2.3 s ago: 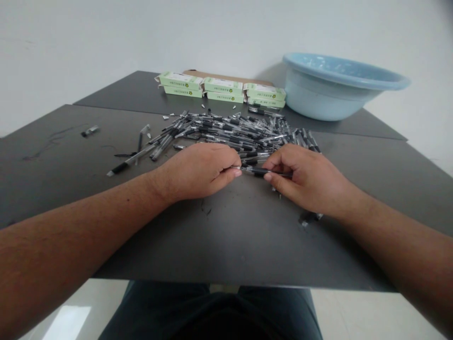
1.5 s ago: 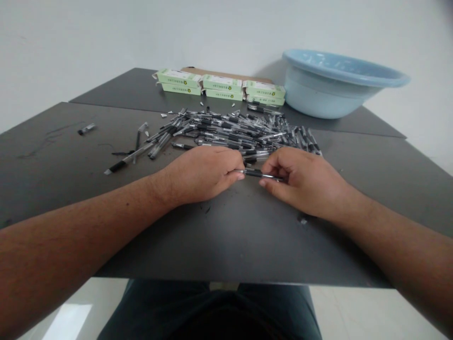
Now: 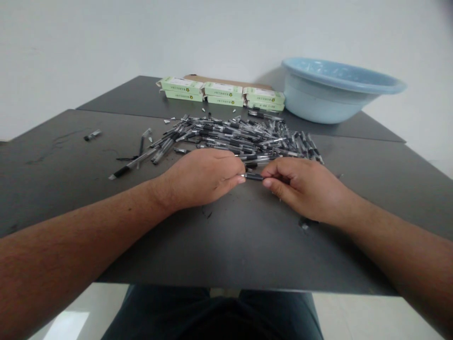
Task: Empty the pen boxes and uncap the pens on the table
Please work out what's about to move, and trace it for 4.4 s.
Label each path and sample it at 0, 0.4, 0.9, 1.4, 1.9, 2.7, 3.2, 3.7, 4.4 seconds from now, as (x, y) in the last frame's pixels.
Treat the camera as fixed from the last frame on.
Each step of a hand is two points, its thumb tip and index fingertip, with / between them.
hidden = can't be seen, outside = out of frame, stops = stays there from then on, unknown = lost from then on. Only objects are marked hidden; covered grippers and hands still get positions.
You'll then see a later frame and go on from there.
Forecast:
clear pen with black grip: (263, 178) (263, 181) (264, 181) (263, 177) (263, 173) (262, 173) (263, 174) (265, 168) (281, 160)
thin black pen clip: (125, 159) (125, 159) (125, 159) (125, 159) hidden hidden (130, 156) (142, 128) (256, 168)
left hand: (241, 177)/(237, 179) (242, 180)/(240, 180) (245, 180)/(240, 179) (233, 168)/(233, 169) (165, 128)/(174, 128) (123, 162)/(130, 159) (126, 163)/(127, 161) (139, 136)/(137, 140) (245, 169)/(246, 172)
right hand: (266, 182)/(263, 184) (266, 185)/(263, 185) (267, 185)/(263, 185) (267, 181)/(264, 181) (268, 178)/(266, 178) (268, 178)/(265, 178) (267, 179)/(264, 179) (267, 174)/(263, 171) (259, 171)/(258, 169)

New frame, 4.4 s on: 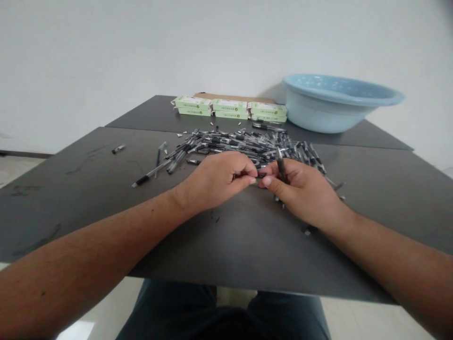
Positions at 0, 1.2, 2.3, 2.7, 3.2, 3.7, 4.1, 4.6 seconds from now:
clear pen with black grip: (282, 169) (294, 175) (292, 172) (290, 173) (288, 175) (293, 177) (293, 180) (293, 182)
thin black pen clip: (259, 177) (265, 195) (265, 191) (266, 190) (265, 190) (266, 189) (264, 190) (266, 183)
clear pen cap: (162, 145) (163, 139) (232, 172) (244, 173) (254, 180) (258, 179) (262, 181) (263, 184)
left hand: (250, 177)/(251, 180) (165, 146)/(165, 141) (229, 174)/(237, 166) (250, 181)/(251, 170) (250, 185)/(258, 179) (258, 184)/(258, 179) (263, 189)/(261, 183) (263, 196)/(259, 187)
right hand: (263, 179)/(262, 177) (269, 184)/(267, 186) (272, 180)/(268, 183) (273, 179)/(268, 181) (274, 182)/(269, 183) (274, 180)/(268, 177) (271, 182)/(266, 178) (268, 186)/(267, 182)

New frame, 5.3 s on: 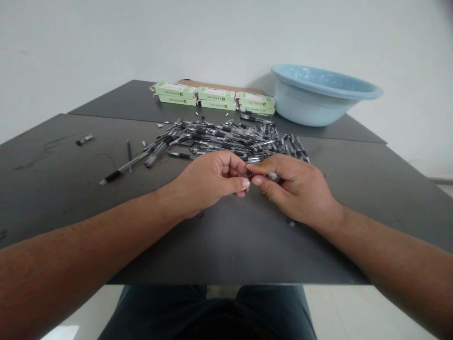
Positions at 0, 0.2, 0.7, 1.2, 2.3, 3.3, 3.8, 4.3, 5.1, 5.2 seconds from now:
clear pen with black grip: (277, 178) (275, 179) (274, 176) (273, 176) (272, 177) (270, 178) (274, 154) (263, 163) (259, 166) (259, 166)
thin black pen clip: (250, 177) (245, 168) (248, 173) (248, 173) (247, 173) (247, 172) (236, 157) (227, 147) hidden hidden
clear pen cap: (248, 178) (244, 170) (246, 172) (245, 172) (245, 172) (244, 171) (234, 159) (227, 149) (233, 160) (233, 160)
left hand: (251, 185)/(247, 177) (247, 176)/(247, 157) (249, 170)/(239, 165) (245, 168)/(239, 164) (245, 172)/(238, 168) (243, 175)/(237, 170) (239, 164)/(237, 156) (233, 152)/(228, 146) (239, 164)/(236, 157) (239, 164)/(236, 157)
right hand: (254, 179)/(245, 175) (259, 181)/(244, 166) (256, 178)/(248, 172) (256, 178)/(245, 175) (256, 178)/(247, 175) (254, 180)/(250, 182) (268, 161)/(262, 155) (265, 166)/(255, 162) (261, 168)/(251, 163) (262, 169)/(254, 164)

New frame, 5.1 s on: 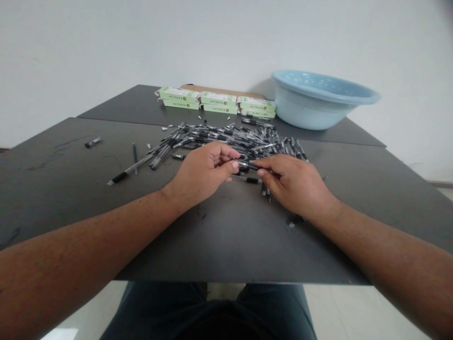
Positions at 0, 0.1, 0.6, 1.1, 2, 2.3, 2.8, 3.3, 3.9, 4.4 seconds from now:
clear pen with black grip: (259, 168) (259, 169) (260, 171) (260, 171) (259, 169) (259, 168) (259, 168) (260, 168) (258, 164) (257, 159)
clear pen cap: (234, 162) (235, 163) (236, 164) (237, 164) (236, 163) (236, 163) (236, 162) (236, 163) (233, 158) (228, 150)
left hand: (240, 166)/(238, 159) (240, 166)/(238, 160) (240, 168)/(238, 161) (240, 168)/(239, 161) (241, 168)/(238, 161) (241, 168)/(237, 159) (239, 163)/(237, 160) (240, 164)/(237, 163) (235, 159)/(232, 159) (230, 150)/(229, 152)
right hand: (261, 171)/(252, 165) (262, 171)/(255, 166) (263, 174)/(259, 171) (263, 174)/(259, 170) (262, 174)/(258, 171) (262, 175)/(259, 170) (263, 174)/(260, 170) (262, 172)/(258, 172) (263, 169)/(259, 169) (265, 167)/(260, 164)

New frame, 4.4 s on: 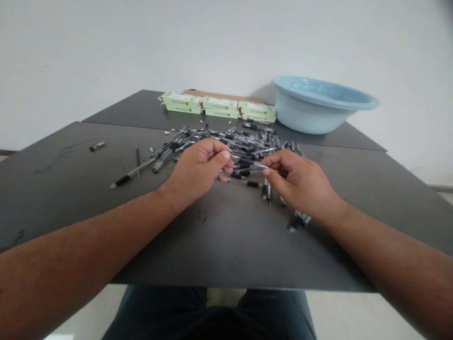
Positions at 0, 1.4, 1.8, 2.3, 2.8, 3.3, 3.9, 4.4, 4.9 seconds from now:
clear pen with black grip: (258, 164) (256, 163) (267, 143) (260, 117) (255, 122) (253, 122) hidden hidden hidden
left hand: (231, 155)/(230, 156) (231, 149)/(226, 162) (231, 153)/(229, 159) (232, 158)/(232, 166) (233, 161)/(233, 168) (233, 161)/(233, 167) (227, 155)/(227, 158) stops
right hand: (265, 171)/(261, 168) (267, 167)/(262, 167) (276, 149)/(271, 148) (267, 119)/(267, 122) (265, 123)/(264, 123) (288, 139)/(282, 138) (274, 160)/(269, 156) (271, 159)/(266, 155) (282, 149)/(274, 143)

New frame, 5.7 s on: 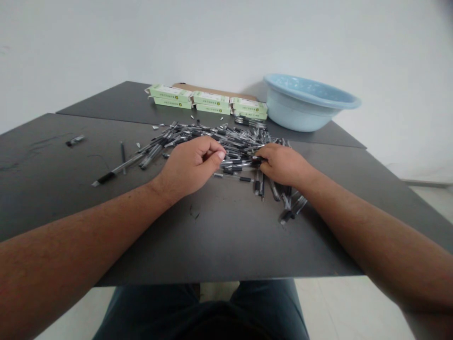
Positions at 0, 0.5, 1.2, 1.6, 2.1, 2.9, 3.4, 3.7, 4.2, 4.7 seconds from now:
pen barrel with black grip: hidden hidden (271, 157) (289, 151) (270, 175) (266, 165) stops
thin pen ink refill: hidden hidden hidden hidden (238, 173) (221, 147) stops
left hand: (221, 153)/(221, 158) (220, 153)/(221, 158) (221, 155)/(221, 159) (221, 158)/(223, 158) (236, 180)/(235, 173) (224, 148)/(222, 158) (219, 140)/(213, 138) stops
right hand: (263, 163)/(255, 160) (263, 163)/(257, 161) (269, 160)/(264, 161) (285, 156)/(275, 158) (268, 180)/(252, 184) (259, 167)/(255, 172) (261, 167)/(254, 169) (261, 166)/(254, 169) (260, 166)/(254, 170) (260, 166)/(255, 173)

